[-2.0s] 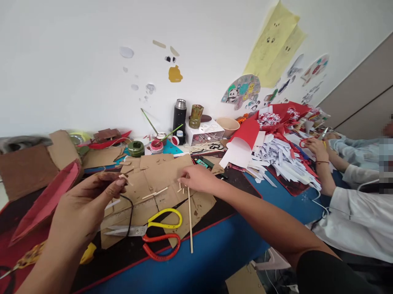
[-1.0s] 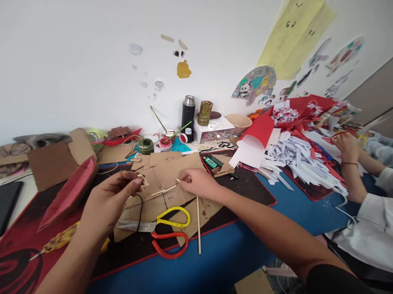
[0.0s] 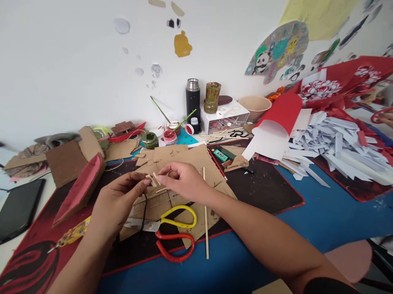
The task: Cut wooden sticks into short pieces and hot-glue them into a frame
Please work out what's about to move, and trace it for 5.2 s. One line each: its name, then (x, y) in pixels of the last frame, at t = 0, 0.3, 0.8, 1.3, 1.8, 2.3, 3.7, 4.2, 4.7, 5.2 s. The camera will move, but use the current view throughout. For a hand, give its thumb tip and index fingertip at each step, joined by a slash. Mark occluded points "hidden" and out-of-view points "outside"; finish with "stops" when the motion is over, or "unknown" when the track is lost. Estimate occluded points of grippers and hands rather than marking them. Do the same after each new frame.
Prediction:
left hand: (153, 180)/(149, 180) (154, 180)/(150, 180) (155, 181)/(152, 182) (156, 181)/(152, 183) (156, 181)/(152, 183) (156, 181)/(153, 183) (151, 179)/(147, 183) (151, 181)/(148, 185) (150, 180)/(149, 190) (151, 182)/(147, 190)
right hand: (154, 180)/(158, 179) (154, 182)/(158, 181) (154, 182)/(158, 182) (154, 182)/(157, 182) (155, 183)/(158, 183) (155, 183)/(158, 183) (152, 181)/(156, 176) (149, 197)/(146, 172) (150, 195)/(149, 174) (148, 197)/(147, 176)

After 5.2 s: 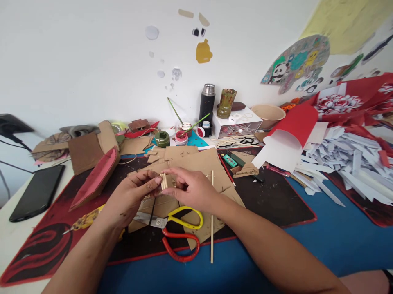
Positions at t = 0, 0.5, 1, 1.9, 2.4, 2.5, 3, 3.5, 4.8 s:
left hand: (165, 179)/(159, 187) (160, 178)/(164, 180) (159, 180)/(160, 188) (164, 182)/(162, 190) (163, 181)/(161, 190) (162, 181)/(160, 190) (161, 180)/(159, 188) (166, 180)/(161, 184) (171, 184)/(164, 189)
right hand: (159, 193)/(159, 172) (158, 194)/(158, 172) (155, 198)/(156, 173) (157, 197)/(157, 174) (156, 198)/(157, 174) (156, 200)/(157, 169) (159, 194)/(158, 173) (160, 191)/(161, 170) (167, 177)/(170, 179)

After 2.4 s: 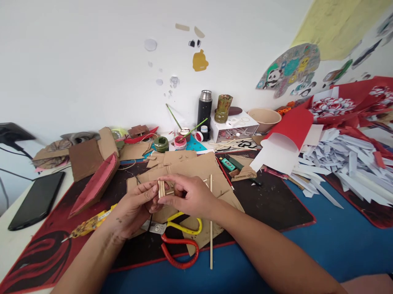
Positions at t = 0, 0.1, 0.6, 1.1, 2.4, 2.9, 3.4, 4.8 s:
left hand: (161, 186)/(159, 195) (160, 186)/(158, 195) (159, 185)/(158, 194) (164, 186)/(160, 189) (169, 189)/(163, 194) stops
right hand: (155, 204)/(155, 179) (154, 205)/(155, 174) (157, 199)/(157, 178) (159, 196)/(159, 176) (166, 182)/(169, 184) (166, 183)/(170, 185) (165, 184)/(170, 185) (162, 184)/(172, 184)

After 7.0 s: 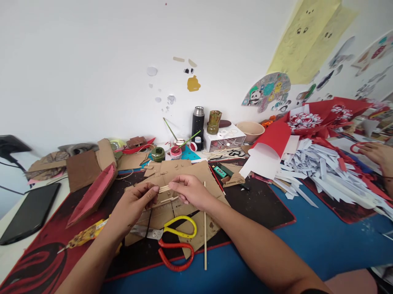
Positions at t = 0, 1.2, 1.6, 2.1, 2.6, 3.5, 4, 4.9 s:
left hand: (161, 187)/(156, 201) (165, 187)/(157, 200) (163, 188)/(156, 201) (164, 187)/(157, 201) (166, 190)/(158, 201) (164, 193)/(163, 192) (164, 191)/(163, 189) (162, 193)/(163, 189)
right hand: (165, 185)/(172, 187) (165, 184)/(171, 188) (166, 184)/(171, 189) (168, 182)/(172, 186) (166, 181)/(171, 186) (165, 188)/(169, 192) (165, 187)/(169, 191) (164, 188)/(162, 186)

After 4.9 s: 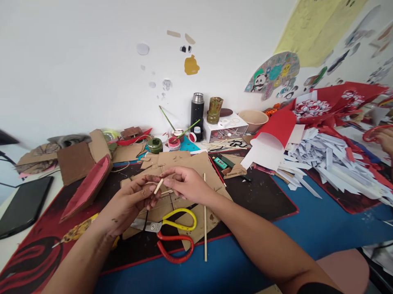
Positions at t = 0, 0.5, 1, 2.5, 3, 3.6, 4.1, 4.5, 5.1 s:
short wooden stick piece: hidden hidden hidden hidden hidden (195, 190) (194, 190) (188, 187) hidden
right hand: (161, 181)/(159, 178) (161, 180)/(164, 181) (163, 177)/(164, 180) (169, 169)/(170, 175) (174, 161)/(174, 165) (199, 175)/(200, 176) (196, 190)/(195, 188) (189, 188)/(190, 185) (162, 193)/(166, 191)

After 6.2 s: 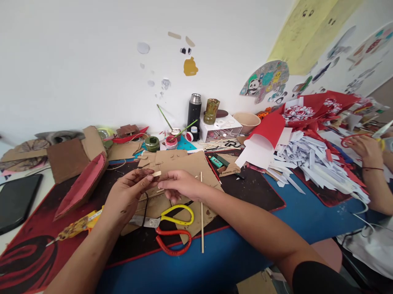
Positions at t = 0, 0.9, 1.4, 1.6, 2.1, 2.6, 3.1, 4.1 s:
small panel of glued wooden sticks: (157, 174) (159, 174) (157, 180) (163, 184) (164, 186) (163, 188) (161, 190) (161, 194)
short wooden stick piece: (157, 176) (160, 175) (157, 182) (163, 185) (165, 187) (164, 189) (162, 191) (161, 196)
short wooden stick piece: hidden hidden (165, 176) (164, 177) (163, 180) (163, 183) (161, 184) (162, 187)
left hand: (156, 176)/(151, 173) (159, 177)/(153, 174) (158, 177)/(155, 176) (166, 180)/(162, 182) (167, 181)/(161, 181) (167, 181)/(161, 182) (167, 181)/(161, 183) (166, 186)/(163, 190)
right hand: (157, 186)/(159, 187) (161, 181)/(165, 182) (164, 173)/(169, 175) (163, 174)/(167, 176) (159, 177)/(164, 181) (158, 182)/(164, 184) (158, 185)/(162, 185) (161, 186)/(160, 185)

